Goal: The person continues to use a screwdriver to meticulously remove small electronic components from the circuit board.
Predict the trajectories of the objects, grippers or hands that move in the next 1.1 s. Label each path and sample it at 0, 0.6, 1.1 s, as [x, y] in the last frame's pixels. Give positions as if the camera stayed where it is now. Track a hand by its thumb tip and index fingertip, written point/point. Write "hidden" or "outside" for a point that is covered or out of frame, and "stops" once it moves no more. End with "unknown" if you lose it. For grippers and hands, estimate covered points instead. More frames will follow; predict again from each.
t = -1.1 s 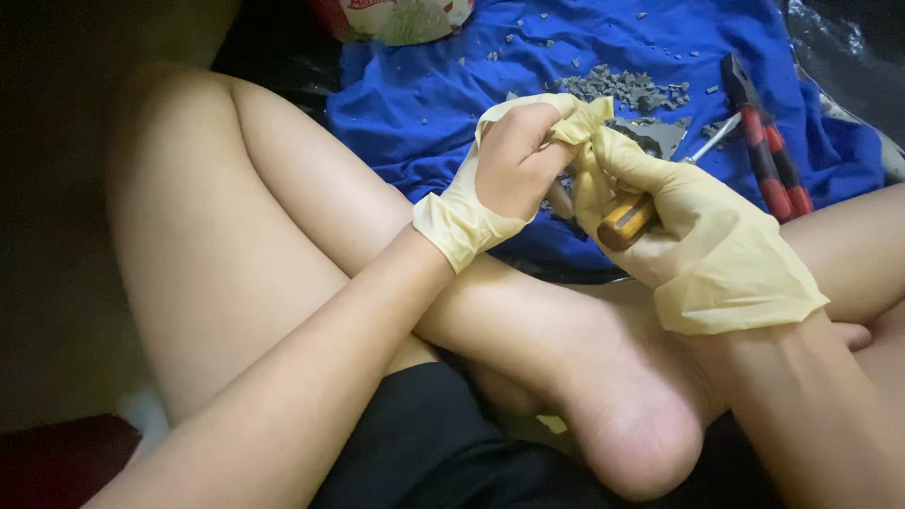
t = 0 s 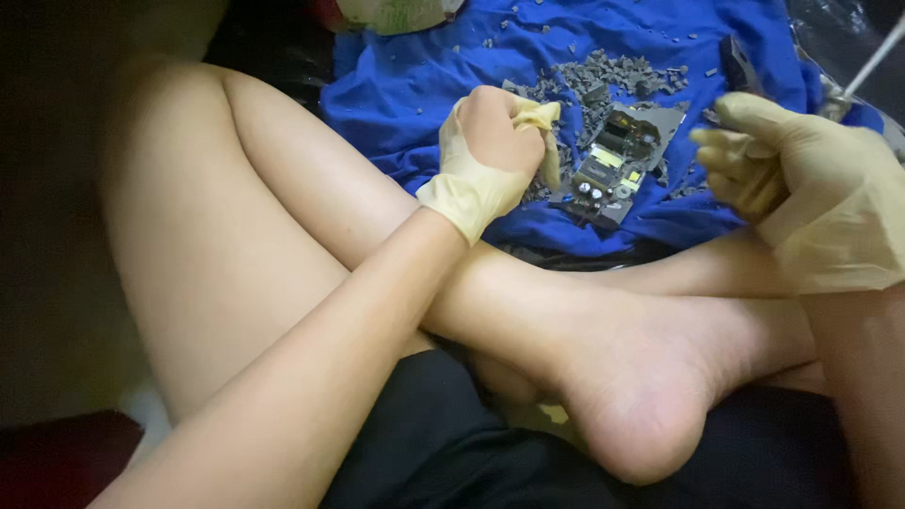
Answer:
flathead screwdriver with yellow-brown handle: [839, 105] [715, 106] [705, 114]
left hand: [518, 157]/[559, 166] [550, 111]/[520, 151] [550, 128]/[546, 155]
right hand: [721, 105]/[719, 120] [642, 148]/[659, 175] [636, 149]/[653, 181]

